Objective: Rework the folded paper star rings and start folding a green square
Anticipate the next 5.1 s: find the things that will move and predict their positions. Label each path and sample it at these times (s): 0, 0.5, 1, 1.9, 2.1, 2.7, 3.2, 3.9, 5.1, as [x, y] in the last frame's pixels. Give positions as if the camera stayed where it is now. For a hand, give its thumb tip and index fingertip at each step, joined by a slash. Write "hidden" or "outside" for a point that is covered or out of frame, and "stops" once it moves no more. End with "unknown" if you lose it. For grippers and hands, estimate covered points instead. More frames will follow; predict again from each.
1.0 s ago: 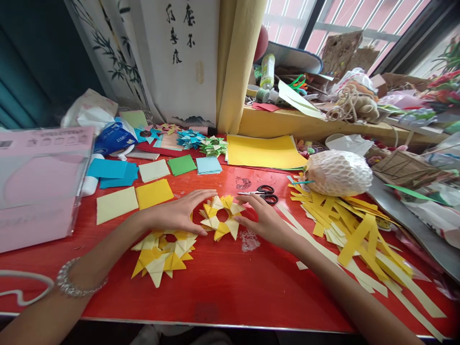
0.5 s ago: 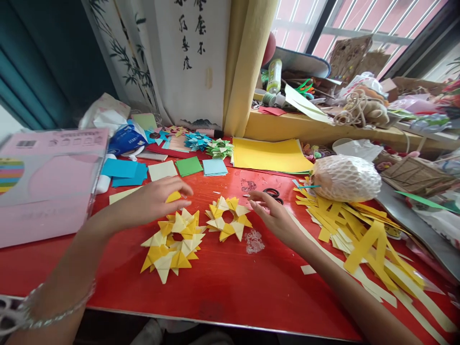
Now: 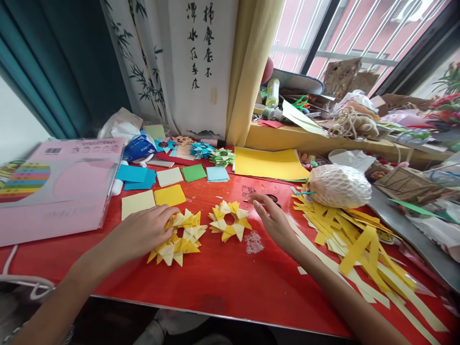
yellow and cream paper star ring: [201, 230] [225, 216] [244, 221] [259, 220] [268, 228] [241, 212] [236, 217] [237, 218] [255, 207]
right hand: [255, 203]/[250, 197] [250, 214]/[242, 205] [244, 220]/[243, 214] [251, 213]/[251, 201] [260, 214]/[262, 200] [254, 206]/[257, 214] [251, 212]/[250, 206] [251, 212]/[254, 217] [263, 198]/[270, 209]

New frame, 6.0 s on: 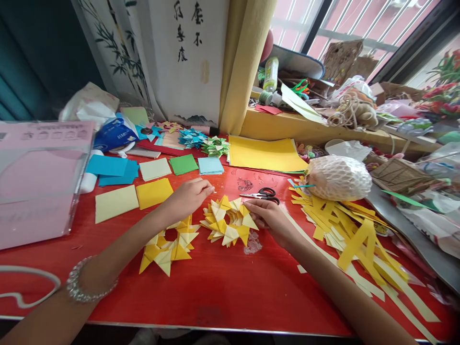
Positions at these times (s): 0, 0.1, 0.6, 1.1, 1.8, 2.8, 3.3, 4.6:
yellow and cream paper star ring: [225, 224] [225, 224] [225, 224] [225, 224] [215, 221] [233, 234] [239, 231] [240, 203]
yellow and cream paper star ring: [231, 219] [230, 220] [230, 221] [224, 219] [221, 218] [234, 231] [238, 227] [236, 198]
left hand: [216, 187]/[214, 195] [220, 191]/[220, 197] [228, 209]/[230, 212] [200, 201]/[212, 202] [206, 196]/[214, 196] [218, 242]/[229, 236] [225, 245]/[238, 233] [235, 211]/[235, 194]
right hand: [247, 203]/[245, 209] [245, 204]/[245, 209] [251, 200]/[249, 202] [220, 229]/[223, 223] [218, 239]/[219, 223] [254, 215]/[247, 211] [261, 208]/[250, 200] [248, 210]/[251, 188]

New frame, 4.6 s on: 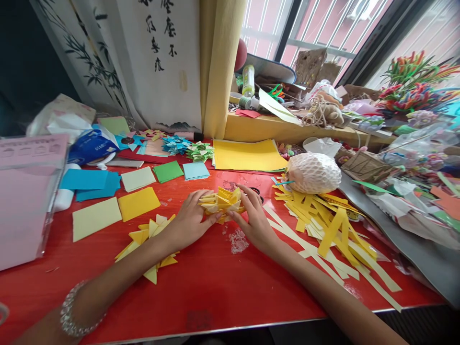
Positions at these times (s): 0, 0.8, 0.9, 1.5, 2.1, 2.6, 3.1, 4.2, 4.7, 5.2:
left hand: [220, 214]/[220, 197] [223, 213]/[228, 204] [219, 215]/[222, 202] [223, 216]/[217, 192] [217, 212]/[229, 198] [219, 211]/[226, 199] [219, 215]/[226, 197] [210, 205]/[224, 203] [217, 212]/[224, 203] [211, 199]/[208, 190]
right hand: [231, 211]/[232, 190] [228, 209]/[231, 197] [228, 209]/[231, 201] [228, 209]/[230, 196] [229, 209]/[230, 198] [229, 209]/[225, 190] [229, 209]/[229, 188] [229, 210]/[228, 199] [231, 210]/[231, 194] unknown

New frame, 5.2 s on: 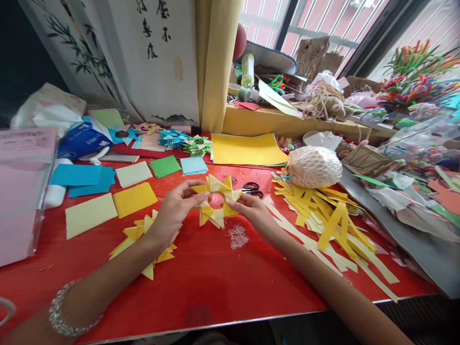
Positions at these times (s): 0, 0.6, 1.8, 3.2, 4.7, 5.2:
yellow and cream paper star ring: [216, 200] [220, 205] [221, 210] stops
left hand: [210, 193]/[206, 184] [209, 200]/[204, 194] [210, 222]/[226, 208] [216, 221]/[221, 212] [211, 218]/[219, 214] [211, 219]/[223, 213]

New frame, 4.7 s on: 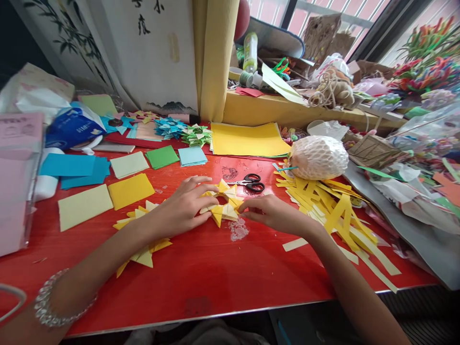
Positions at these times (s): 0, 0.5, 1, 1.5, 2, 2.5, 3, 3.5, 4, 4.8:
left hand: [210, 210]/[219, 207] [210, 212]/[222, 205] [207, 212]/[217, 209] [212, 218]/[216, 212] [210, 221]/[216, 213] [215, 220]/[220, 208] [213, 221]/[217, 212] [212, 217]/[217, 211] [203, 187]/[204, 181] [195, 180]/[195, 174]
right hand: [245, 213]/[240, 217] [245, 214]/[239, 218] [244, 223]/[244, 224] [243, 223]/[243, 223] [243, 221]/[243, 220] [245, 221]/[243, 220] [246, 215]/[247, 214] [247, 200]/[246, 201] [237, 203]/[233, 184] [248, 187]/[235, 182]

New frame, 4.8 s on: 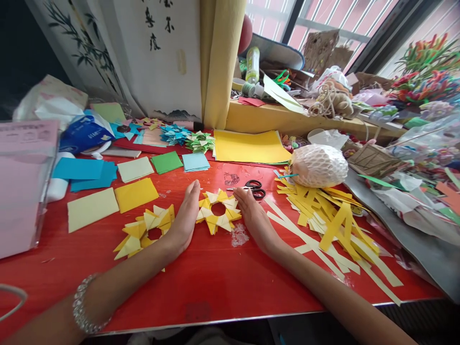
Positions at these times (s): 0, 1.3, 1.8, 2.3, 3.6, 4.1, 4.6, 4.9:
yellow and cream paper star ring: [151, 235] [145, 236] [128, 230] [213, 214] [222, 209] stops
left hand: [199, 185]/[199, 180] [144, 225]/[152, 213] [146, 199]/[144, 180] [209, 199]/[212, 187] [203, 192]/[213, 189] [200, 193]/[213, 190] [207, 189]/[215, 184] [205, 192]/[216, 186]

